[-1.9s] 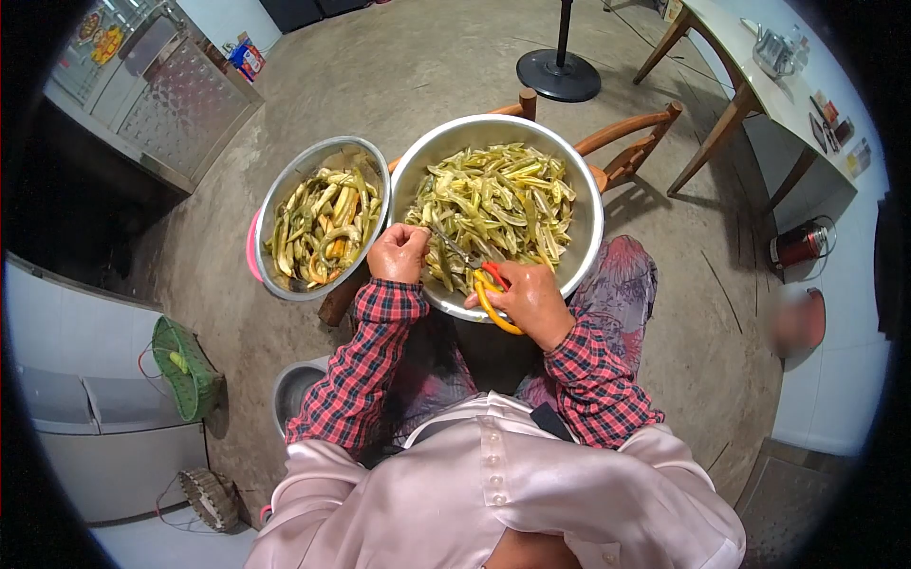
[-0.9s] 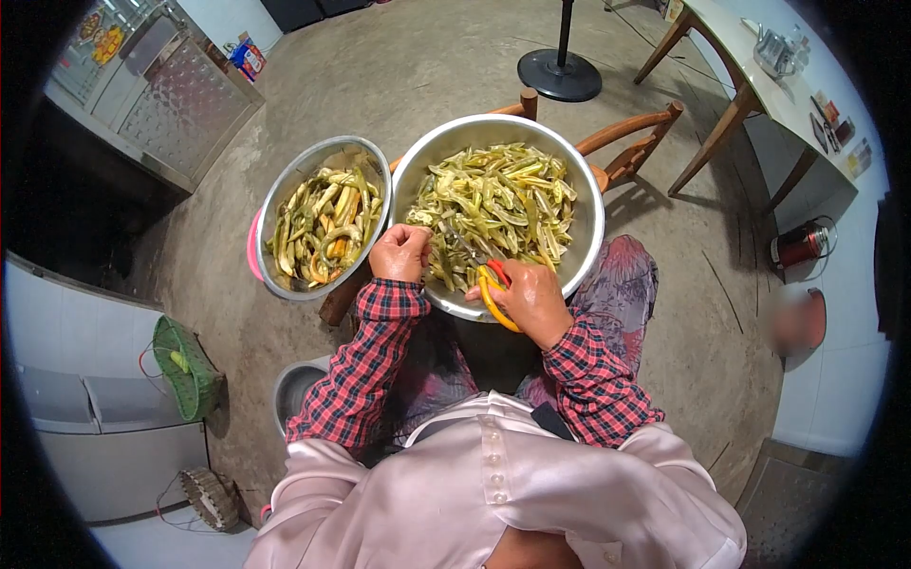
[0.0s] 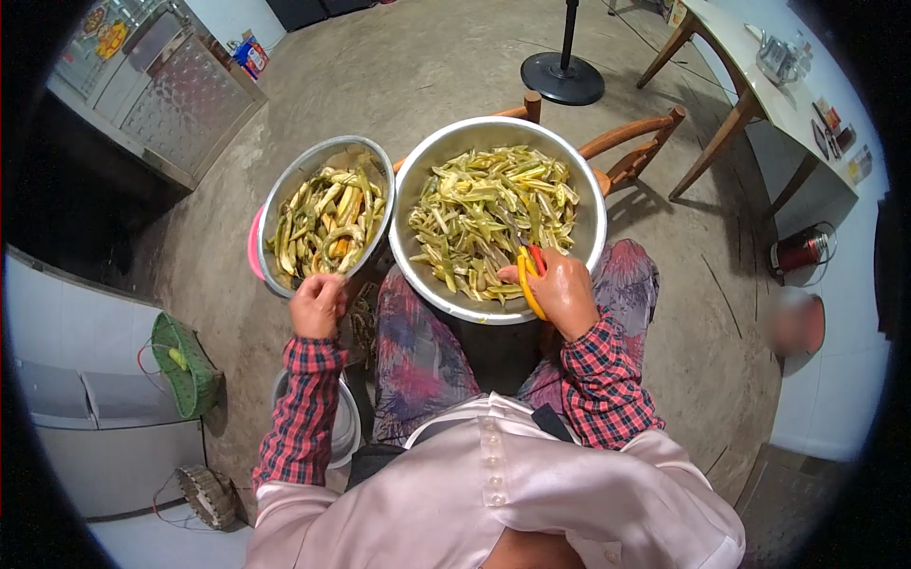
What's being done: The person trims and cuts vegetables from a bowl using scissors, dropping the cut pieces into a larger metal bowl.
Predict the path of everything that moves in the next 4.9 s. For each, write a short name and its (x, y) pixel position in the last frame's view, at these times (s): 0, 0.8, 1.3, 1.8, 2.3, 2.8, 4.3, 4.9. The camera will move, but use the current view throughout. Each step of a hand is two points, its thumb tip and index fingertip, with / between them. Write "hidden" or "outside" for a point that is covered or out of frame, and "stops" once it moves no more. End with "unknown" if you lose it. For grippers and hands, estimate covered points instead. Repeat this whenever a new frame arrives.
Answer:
scissors with orange and red handles: (528, 256) (535, 219) (506, 208) (566, 224) (557, 220) (546, 227) (501, 260) (501, 254)
small pickled pepper piece with stem: (346, 284) (366, 354) hidden hidden hidden hidden hidden hidden
left hand: (337, 276)/(340, 284) (356, 363)/(359, 364) (372, 363)/(367, 360) (342, 344)/(344, 336) (305, 271)/(300, 255) (339, 227)/(322, 243) (465, 262)/(448, 224) (443, 262)/(447, 229)
right hand: (507, 269)/(540, 272) (531, 234)/(575, 226) (497, 218)/(538, 212) (557, 227)/(587, 215) (549, 234)/(591, 227) (530, 239)/(566, 248) (486, 305)/(511, 252) (493, 300)/(519, 245)

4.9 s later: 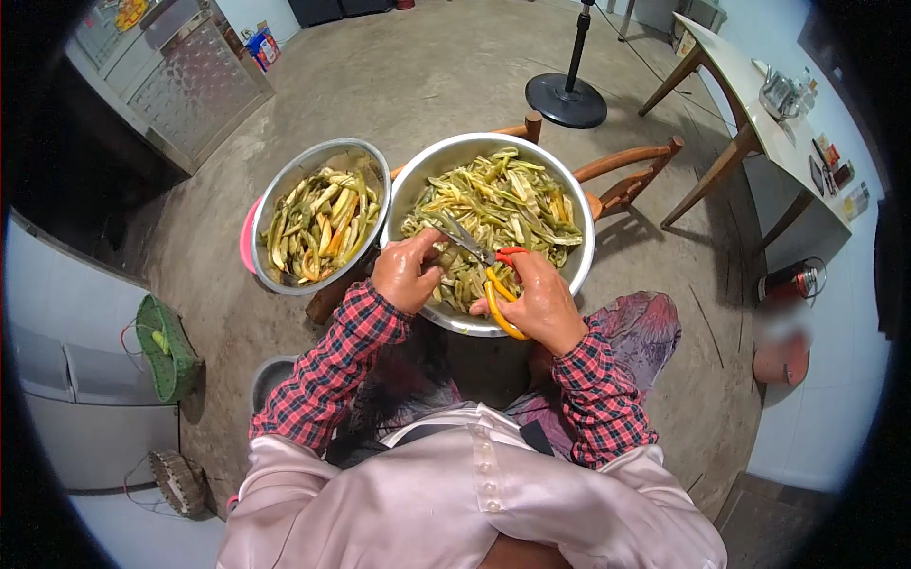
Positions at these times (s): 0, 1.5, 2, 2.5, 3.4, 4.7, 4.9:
scissors with orange and red handles: (490, 265) (493, 272) (510, 267) (496, 270) (498, 272) (500, 255) (500, 256)
left hand: (432, 268)/(439, 237) (419, 274)/(445, 256) (420, 263)/(442, 247) (431, 262)/(441, 247) (432, 261)/(452, 248) (459, 247)/(445, 217) (457, 249)/(444, 219)
right hand: (478, 308)/(508, 258) (487, 297)/(513, 273) (497, 288)/(528, 290) (490, 303)/(502, 280) (495, 297)/(502, 291) (482, 290)/(519, 253) (486, 287)/(519, 255)

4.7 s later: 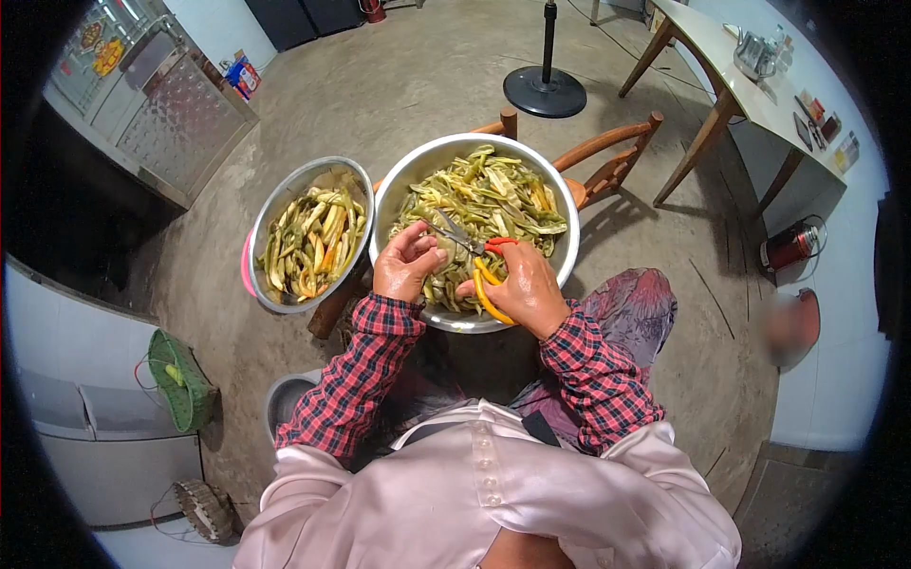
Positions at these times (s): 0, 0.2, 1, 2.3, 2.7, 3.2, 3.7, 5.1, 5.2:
long green pickled pepper: (443, 245) (442, 246) (444, 249) (427, 236) (428, 232) (430, 231) (434, 235) (427, 240) (427, 240)
left hand: (439, 251)/(423, 224) (438, 253)/(423, 225) (441, 262)/(432, 235) (430, 248)/(417, 227) (432, 242)/(419, 221) (431, 243)/(424, 227) (431, 245)/(427, 228) (413, 233)/(412, 226) (414, 233)/(415, 224)
right hand: (464, 291)/(498, 250) (468, 287)/(497, 253) (475, 285)/(499, 261) (473, 292)/(490, 282) (473, 290)/(489, 284) (474, 288)/(490, 288) (473, 282)/(494, 297) (473, 275)/(482, 300) (476, 274)/(482, 297)

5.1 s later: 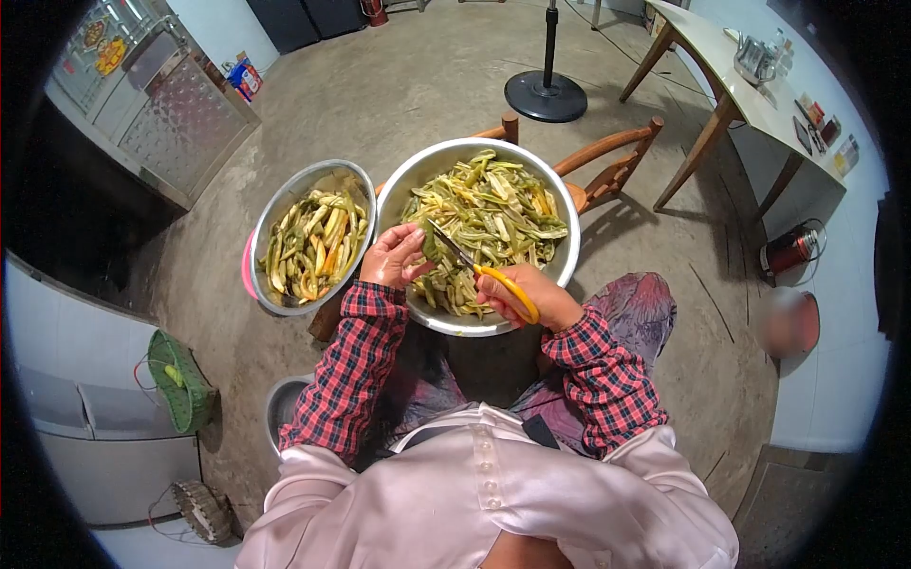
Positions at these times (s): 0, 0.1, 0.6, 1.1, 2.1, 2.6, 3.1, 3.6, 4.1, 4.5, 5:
long green pickled pepper: (430, 242) (430, 241) (433, 222) (421, 213) (436, 217) (439, 226) (443, 232) (440, 237) (448, 244) stops
left hand: (416, 234)/(415, 227) (417, 234)/(418, 226) (428, 242)/(438, 230) (425, 232)/(419, 225) (441, 235)/(435, 230) (443, 238)/(434, 234) (442, 251)/(437, 240) (435, 262)/(433, 238) (440, 270)/(440, 247) (438, 264)/(437, 240) (436, 264)/(436, 242)
right hand: (477, 276)/(485, 302) (479, 274)/(485, 298) (491, 261)/(488, 293) (466, 286)/(491, 266) (455, 299)/(490, 252) (461, 293)/(490, 269) (474, 280)/(498, 271) (469, 292)/(499, 264) (469, 286)/(500, 262) (468, 293)/(497, 259) (471, 287)/(500, 282)

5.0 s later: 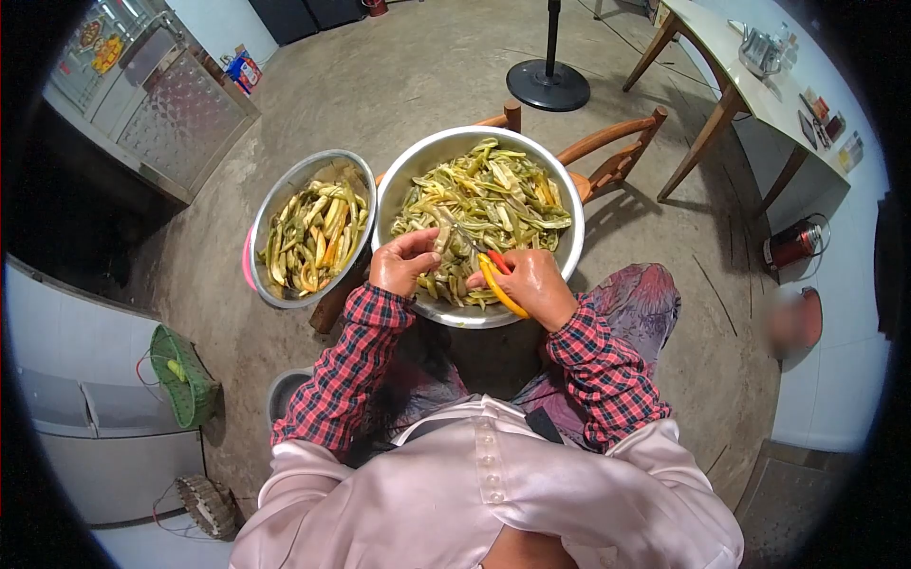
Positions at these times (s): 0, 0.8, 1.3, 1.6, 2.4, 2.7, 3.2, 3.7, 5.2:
scissors with orange and red handles: (483, 257) (477, 260) (476, 261) (477, 258) (479, 264) (478, 258) (480, 259) (504, 245) (474, 263)
long green pickled pepper: (443, 236) (426, 219) (425, 213) (421, 212) (430, 225) (430, 226) (437, 231) (428, 223) (417, 216)
left hand: (436, 256)/(435, 233) (424, 239)/(419, 219) (430, 232)/(420, 222) (429, 232)/(419, 226) (428, 230)/(421, 227) (433, 234)/(425, 232) (438, 239)/(429, 235) (421, 248)/(417, 240) (407, 228)/(418, 231)
right hand: (471, 280)/(501, 275) (466, 290)/(494, 279) (465, 292)/(491, 276) (469, 290)/(495, 269) (469, 292)/(501, 283) (471, 282)/(504, 271) (472, 280)/(502, 279) (493, 256)/(515, 264) (471, 300)/(487, 279)

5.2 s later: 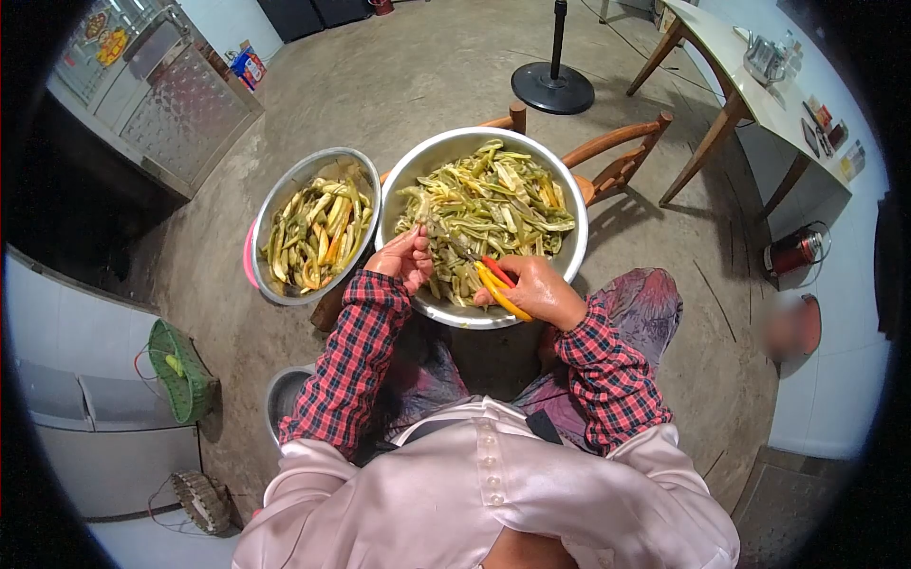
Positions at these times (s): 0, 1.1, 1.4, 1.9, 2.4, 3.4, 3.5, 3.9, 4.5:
scissors with orange and red handles: (480, 263) (480, 258) (480, 257) (479, 259) (479, 260) (480, 260) (482, 260) (483, 260) (497, 257)
long green pickled pepper: (423, 215) (425, 214) (425, 216) (431, 223) (429, 230) (435, 234) (437, 234) (426, 226) (414, 217)
left hand: (413, 227)/(423, 230) (412, 223)/(421, 228) (415, 225)/(424, 228) (418, 226)/(426, 230) (420, 227)/(420, 234) (427, 230)/(422, 233) (426, 229)/(422, 234) (416, 225)/(412, 229) (403, 218)/(404, 229)
right hand: (476, 300)/(492, 280) (480, 287)/(505, 268) (479, 287)/(505, 267) (477, 285)/(497, 270) (476, 288)/(501, 272) (474, 293)/(500, 271) (472, 292)/(498, 271) (471, 294)/(503, 269) (489, 275)/(511, 272)

